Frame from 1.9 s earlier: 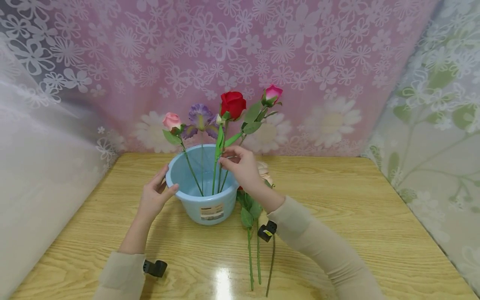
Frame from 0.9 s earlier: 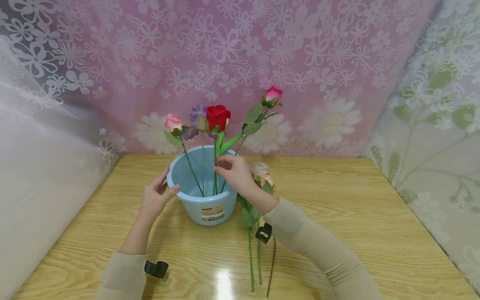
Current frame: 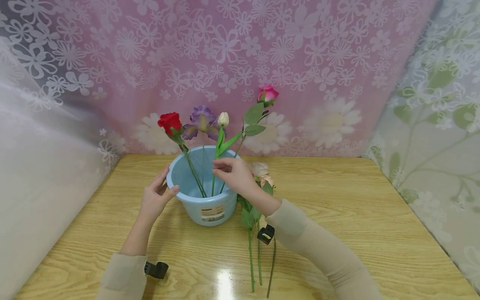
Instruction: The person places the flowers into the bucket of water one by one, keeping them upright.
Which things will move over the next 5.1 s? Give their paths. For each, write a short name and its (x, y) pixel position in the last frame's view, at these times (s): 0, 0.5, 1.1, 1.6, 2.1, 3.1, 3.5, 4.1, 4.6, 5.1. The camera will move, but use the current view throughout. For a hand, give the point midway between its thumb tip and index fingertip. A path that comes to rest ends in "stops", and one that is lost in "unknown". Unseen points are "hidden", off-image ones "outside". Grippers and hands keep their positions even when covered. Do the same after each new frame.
peach rose: (272, 221) (272, 221) (272, 221) (272, 221) (272, 221) (273, 220) (270, 220) (271, 220) (277, 218) (283, 203)
right hand: (217, 167) (235, 169) (260, 181) (271, 195) (276, 206) (278, 213) (275, 215) (275, 216) (281, 211) (287, 195)

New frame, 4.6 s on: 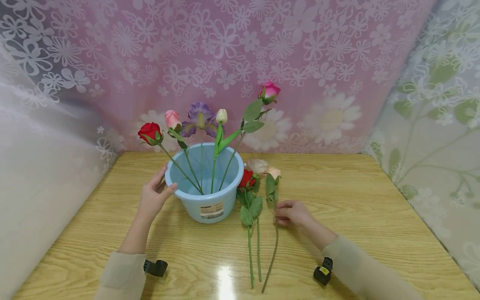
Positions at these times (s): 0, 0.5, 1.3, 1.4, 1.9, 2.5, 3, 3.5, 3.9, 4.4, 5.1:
peach rose: (276, 216) (282, 200) (279, 164) (278, 160) (272, 139) (265, 124) (246, 133) (235, 144) (227, 149) (224, 152) (226, 154)
right hand: (280, 209) (287, 192) (284, 159) (283, 156) (277, 138) (270, 121) (253, 133) (239, 146) (231, 155) (228, 159) (234, 161)

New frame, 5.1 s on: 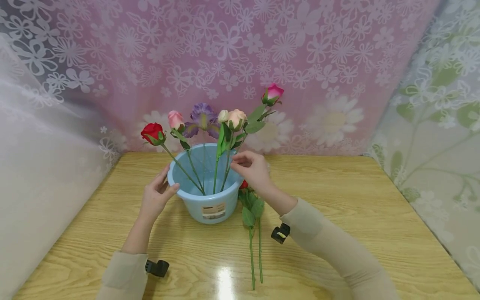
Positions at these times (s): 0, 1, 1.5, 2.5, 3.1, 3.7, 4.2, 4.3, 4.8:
large white rose: (260, 218) (260, 218) (260, 218) (258, 218) (257, 218) (261, 215) (264, 212) (265, 210) (269, 199)
right hand: (237, 162) (265, 189) (270, 209) (265, 215) (262, 218) (265, 214) (269, 210) (270, 209) (275, 201)

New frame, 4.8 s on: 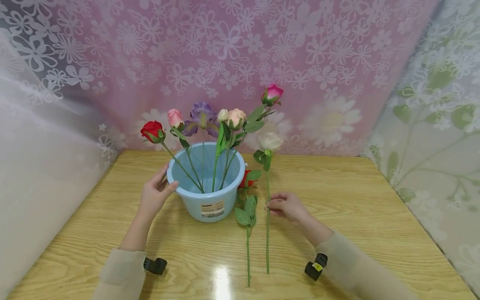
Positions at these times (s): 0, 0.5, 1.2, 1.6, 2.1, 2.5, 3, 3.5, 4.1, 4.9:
large white rose: (268, 197) (275, 183) (269, 134) (257, 110) (241, 111) (226, 132) (218, 144) (203, 143) stops
right hand: (274, 200) (278, 195) (267, 154) (254, 130) (239, 128) (229, 149) (225, 159) (234, 163) (251, 173) (261, 194)

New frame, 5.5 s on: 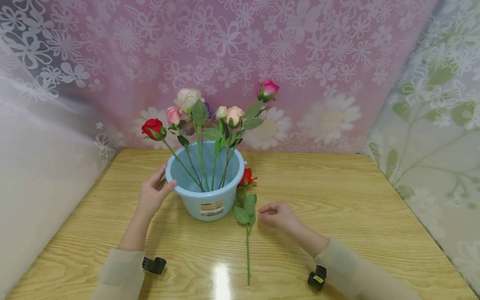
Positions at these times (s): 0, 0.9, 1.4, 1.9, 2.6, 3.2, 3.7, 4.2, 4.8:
large open red rose: (247, 219) (247, 219) (244, 221) (244, 220) (244, 220) (248, 218) (264, 206) (280, 167) (270, 124)
right hand: (264, 214) (256, 237) (250, 236) (247, 237) (244, 240) (250, 234) (264, 227) (274, 196) (258, 159)

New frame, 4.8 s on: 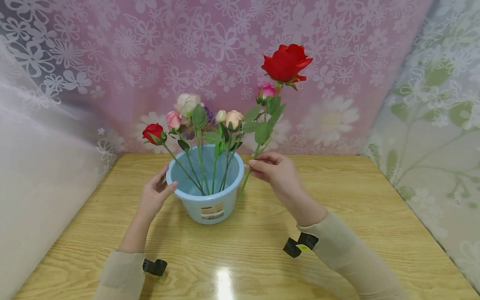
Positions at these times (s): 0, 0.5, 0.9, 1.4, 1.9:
large open red rose: (268, 127) (250, 120) (231, 128) (224, 137) (218, 155)
right hand: (256, 161) (238, 147) (230, 158) (227, 167) (229, 170)

